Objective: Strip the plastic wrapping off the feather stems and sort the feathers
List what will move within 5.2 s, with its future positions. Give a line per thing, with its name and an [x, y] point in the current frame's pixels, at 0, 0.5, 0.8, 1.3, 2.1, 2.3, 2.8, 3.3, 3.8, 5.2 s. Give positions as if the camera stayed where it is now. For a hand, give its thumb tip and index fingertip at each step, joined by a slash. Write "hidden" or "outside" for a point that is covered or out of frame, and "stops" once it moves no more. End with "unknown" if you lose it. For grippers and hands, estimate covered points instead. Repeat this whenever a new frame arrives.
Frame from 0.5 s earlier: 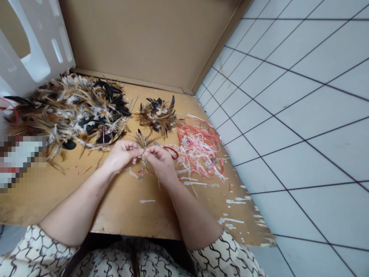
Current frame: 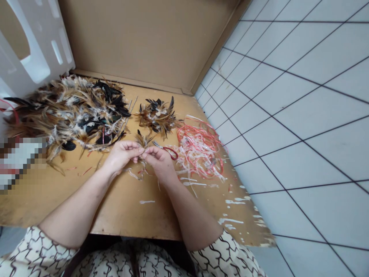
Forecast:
small bunch of brown feathers: [143, 147] [144, 147] [143, 148] [143, 148] [137, 145] [138, 144] [136, 141] [142, 149] [139, 146] [135, 141]
left hand: [149, 151]/[142, 152] [151, 152]/[142, 153] [150, 151]/[142, 155] [149, 152]/[141, 156] [142, 142]/[133, 148] [142, 141]/[134, 146] [137, 138]/[131, 143] [147, 151]/[141, 155] [144, 147]/[138, 151] [136, 142]/[130, 145]
right hand: [141, 154]/[144, 155] [142, 153]/[145, 155] [144, 151]/[147, 153] [143, 150]/[147, 154] [141, 156]/[143, 160] [141, 152]/[143, 154] [148, 149]/[150, 151] [147, 152]/[144, 154] [157, 149]/[154, 147] [169, 158]/[165, 156]

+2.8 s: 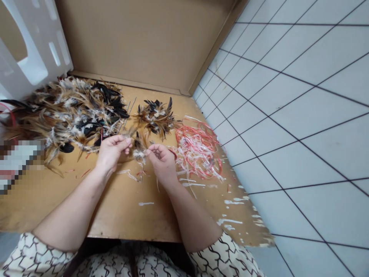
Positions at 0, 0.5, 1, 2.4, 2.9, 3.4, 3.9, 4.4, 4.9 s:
red-handled scissors: [170, 151] [170, 151] [161, 149] [160, 152] [154, 149] [141, 162] stops
small bunch of brown feathers: [134, 142] [141, 150] [137, 148] [133, 143] [130, 141] stops
left hand: [135, 139]/[129, 145] [145, 152]/[139, 156] [143, 149]/[137, 152] [134, 143]/[128, 146] [132, 140]/[127, 144] [131, 138]/[125, 142] [133, 139]/[127, 143] stops
right hand: [147, 151]/[148, 152] [145, 154]/[142, 155] [155, 150]/[152, 148] [167, 159]/[164, 157] [151, 156]/[151, 151] [134, 154]/[133, 173] stops

